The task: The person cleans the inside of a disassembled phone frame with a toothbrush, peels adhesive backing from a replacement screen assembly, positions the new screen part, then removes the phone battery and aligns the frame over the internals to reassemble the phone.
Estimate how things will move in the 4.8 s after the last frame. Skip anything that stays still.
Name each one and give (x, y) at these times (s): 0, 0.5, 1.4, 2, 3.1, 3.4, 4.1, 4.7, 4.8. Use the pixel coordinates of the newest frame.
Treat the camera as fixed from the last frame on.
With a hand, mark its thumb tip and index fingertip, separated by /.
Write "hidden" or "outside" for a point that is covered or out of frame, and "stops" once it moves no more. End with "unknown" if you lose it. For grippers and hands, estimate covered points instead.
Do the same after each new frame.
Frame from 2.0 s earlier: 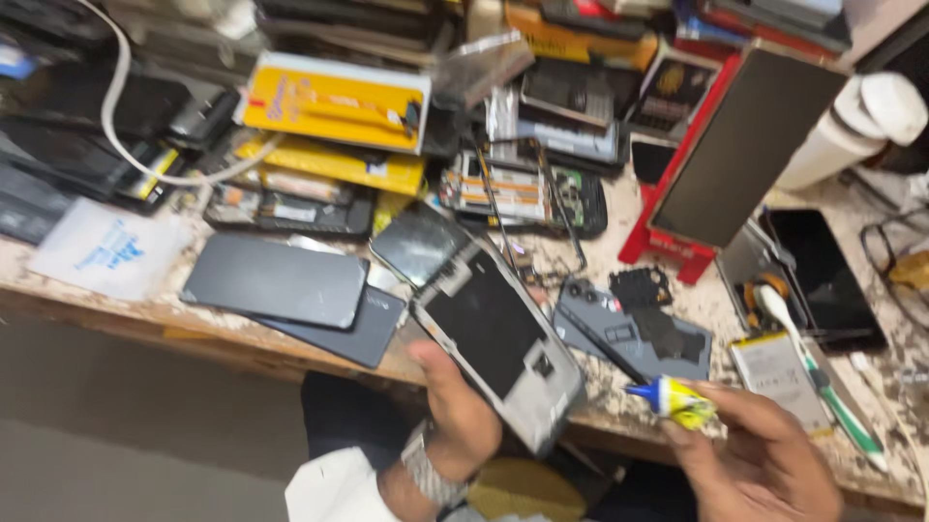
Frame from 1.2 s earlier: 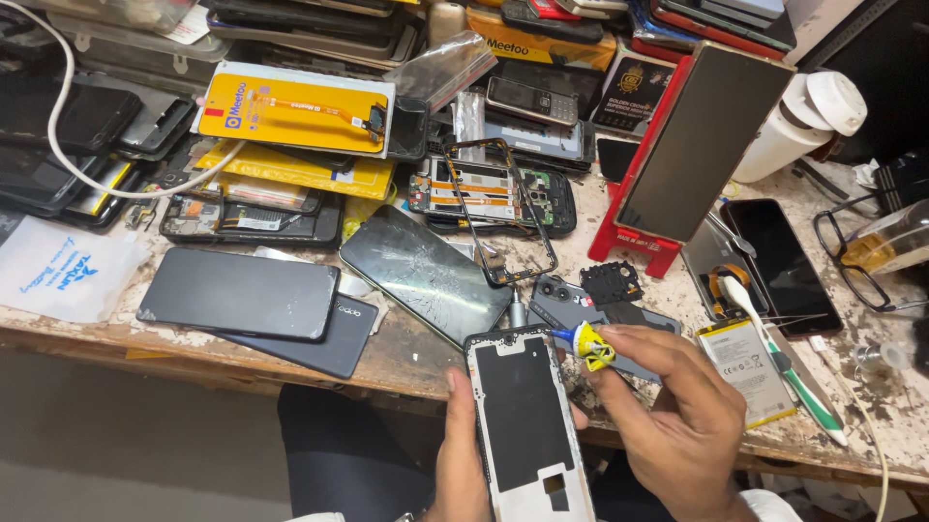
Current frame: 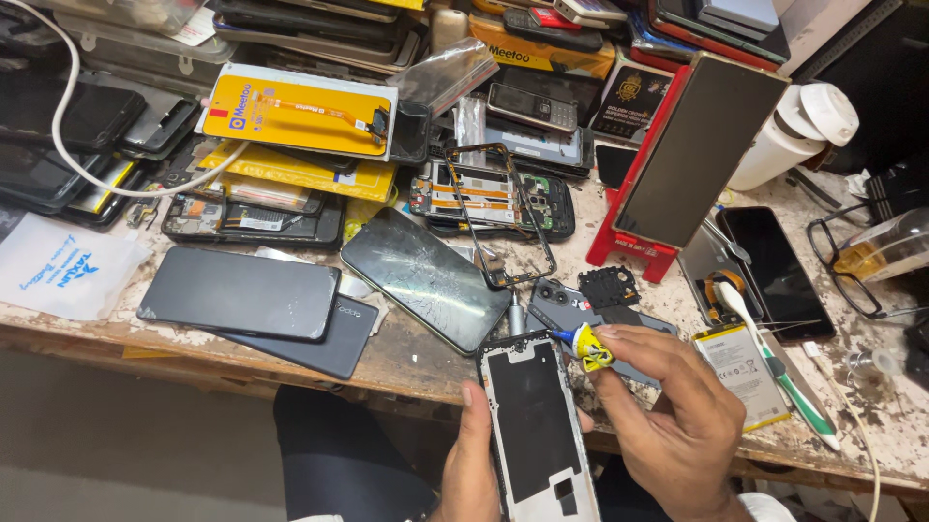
black and silver phone frame: (536, 439) (540, 423) (564, 415) (555, 418) (552, 412) (551, 407) (537, 397) stops
yellow glue tube with blue nozzle: (588, 345) (598, 323) (593, 326) (581, 332) (583, 338) (585, 338) (577, 345) (581, 344) (582, 350)
left hand: (460, 381)/(554, 373) (461, 379)/(554, 372) (537, 415)/(550, 349) (526, 420)/(547, 358) (524, 414)/(538, 352) (520, 406)/(538, 346) (499, 390)/(519, 338) (494, 380)/(514, 330) (497, 383)/(515, 333)
right hand: (605, 363)/(614, 327) (611, 359)/(623, 325) (603, 350)/(617, 313) (594, 357)/(608, 322) (593, 362)/(608, 326) (596, 364)/(609, 326) (585, 369)/(596, 335) (592, 368)/(604, 335) (592, 370)/(604, 337)

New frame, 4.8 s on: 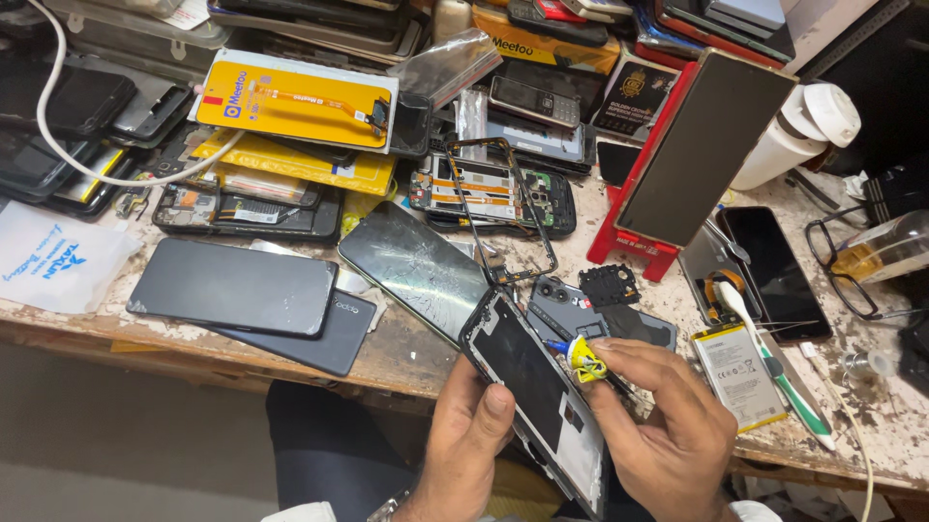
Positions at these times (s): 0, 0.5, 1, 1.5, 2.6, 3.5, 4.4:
black and silver phone frame: (534, 399) (527, 389) (525, 386) (520, 384) (501, 373) (501, 365) (485, 351)
left hand: (498, 390)/(515, 339) (487, 379)/(512, 334) (484, 384)/(506, 331) (477, 381)/(497, 324) (458, 370)/(480, 316) (453, 368)/(475, 315) (435, 355)/(462, 302)
right hand: (591, 378)/(604, 346) (591, 379)/(604, 350) (589, 377)/(607, 349) (587, 386)/(602, 360) (589, 392)/(602, 363) (599, 400)/(613, 372) (597, 397)/(608, 367)

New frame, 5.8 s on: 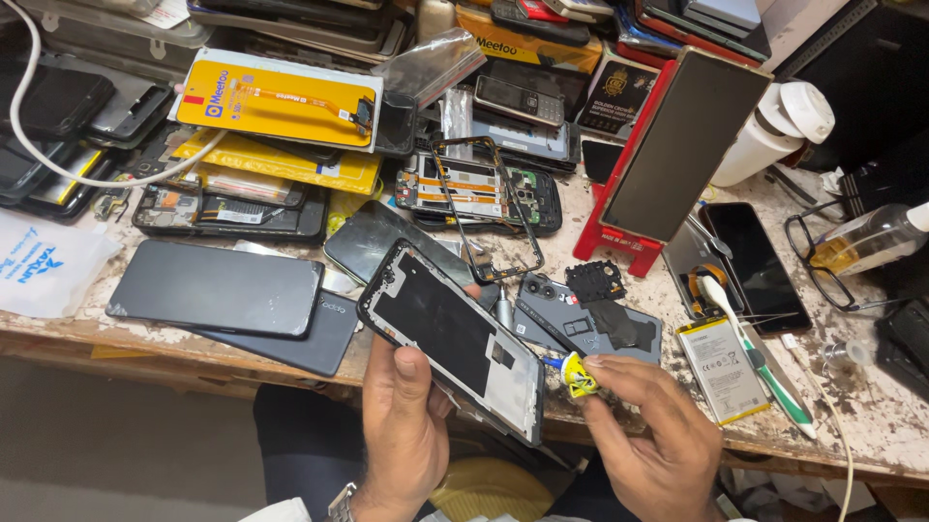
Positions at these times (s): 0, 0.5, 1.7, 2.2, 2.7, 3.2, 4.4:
black and silver phone frame: (454, 342) (442, 351) (461, 267) (464, 270) (456, 269) (470, 288) (314, 342)
yellow glue tube with blue nozzle: (575, 374) (597, 371) (559, 341) (553, 340) (554, 338) (553, 337) (695, 259)
left hand: (405, 350)/(434, 295) (369, 355)/(418, 302) (327, 253)/(431, 200) (325, 257)/(429, 207) (321, 258)/(427, 204) (353, 285)/(439, 229) (194, 338)/(314, 258)
right hand: (589, 399)/(599, 371) (605, 396)/(621, 370) (554, 369)/(578, 327) (548, 369)/(572, 328) (550, 367)/(572, 324) (551, 364)/(567, 321) (680, 134)/(695, 112)

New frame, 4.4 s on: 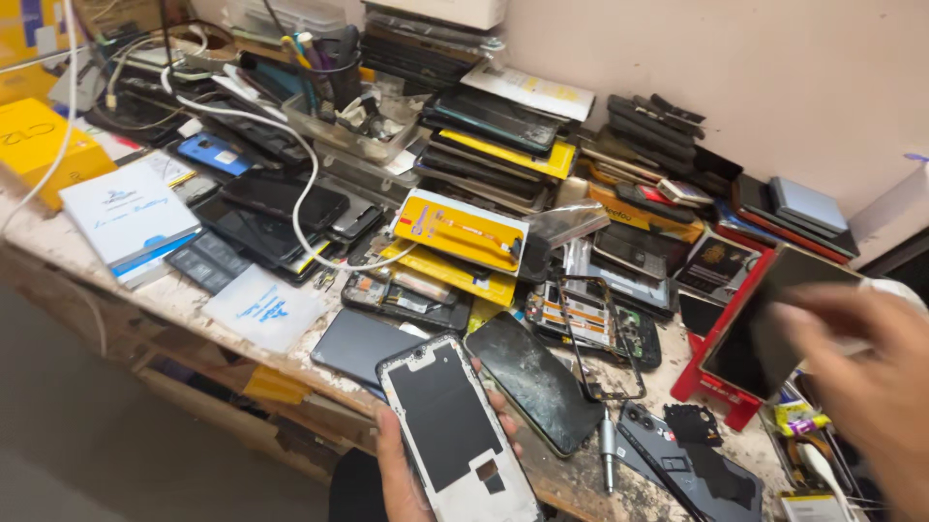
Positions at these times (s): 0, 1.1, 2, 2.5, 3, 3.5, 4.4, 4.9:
black and silver phone frame: (456, 432) (420, 423) (511, 484) (557, 511) outside (523, 487) (508, 463) (505, 479)
yellow replacement screen with flex cable: (459, 233) (490, 256) (573, 512) outside outside outside (598, 508) outside
left hand: (373, 406)/(466, 361) (449, 418)/(427, 350) (531, 521)/(564, 410) outside/(604, 471) outside/(620, 496) (537, 509)/(587, 454) outside/(541, 394) (517, 437)/(545, 402)
right hand: (788, 322)/(801, 306) (520, 323)/(536, 241) outside/(688, 484) outside/(635, 481) outside/(640, 508) (693, 382)/(696, 335) outside outside/(642, 490)

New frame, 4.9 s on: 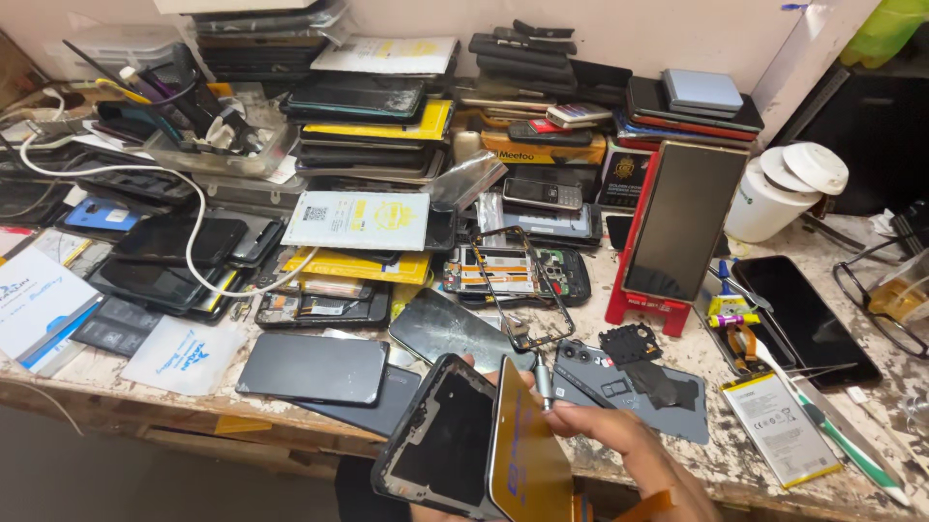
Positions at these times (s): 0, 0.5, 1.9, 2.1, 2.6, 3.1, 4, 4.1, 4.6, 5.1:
black and silver phone frame: (441, 439) (526, 485) (530, 431) (528, 434) (525, 429) (530, 432) (531, 435) (532, 433) (528, 439) (538, 447)
yellow replacement screen with flex cable: (530, 457) (586, 515) (576, 489) (580, 493) (577, 491) (579, 492) (588, 494) (589, 491) (583, 500) (597, 509)
left hand: (441, 397)/(472, 355) (509, 453)/(559, 439) (533, 453)/(580, 413) (535, 471)/(590, 425) (529, 477)/(577, 419) (522, 483)/(571, 424) (527, 480)/(566, 425) (526, 481)/(569, 423) (527, 490)/(562, 428) (539, 513)/(574, 420)
right hand: (573, 497)/(572, 410) outside (616, 433)/(624, 398) (616, 432)/(622, 407) (608, 434)/(624, 408) (609, 444)/(630, 415) (620, 437)/(654, 432) (616, 438)/(644, 428) (616, 452)/(639, 432) (618, 447)/(643, 433)

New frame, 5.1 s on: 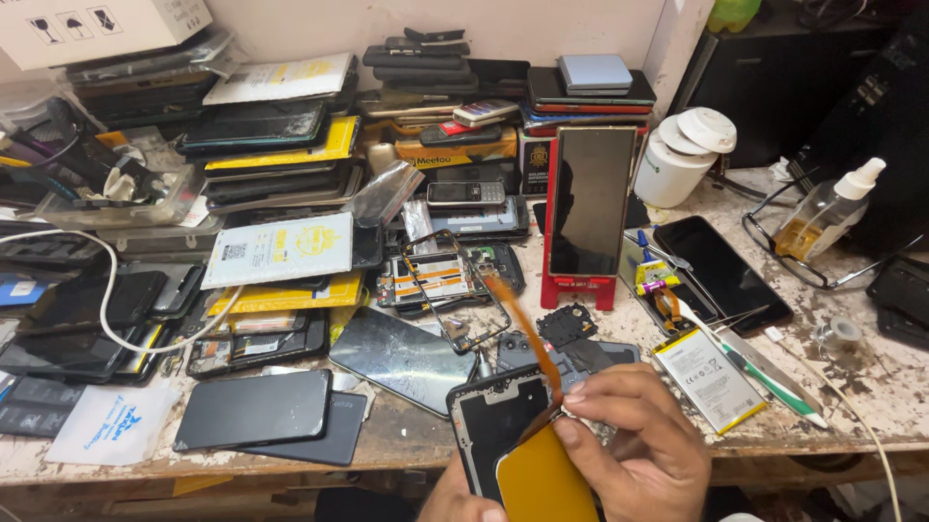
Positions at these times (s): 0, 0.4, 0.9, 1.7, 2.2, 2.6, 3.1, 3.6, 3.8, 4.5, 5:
left hand: (493, 498)/(526, 401) (506, 508)/(517, 400) (514, 507)/(515, 400) (507, 501)/(512, 396) (501, 495)/(521, 405) (490, 475)/(518, 396) (492, 477)/(523, 400) (495, 484)/(533, 403) stops
right hand: (557, 420)/(574, 402) (554, 421)/(562, 400) (552, 418)/(554, 395) (565, 430)/(567, 390) (560, 412)/(561, 389) (559, 400)/(578, 365) (551, 405)/(567, 384) (553, 410)/(570, 396) (556, 417)/(572, 404) (557, 416)/(570, 410) (559, 419)/(568, 411)

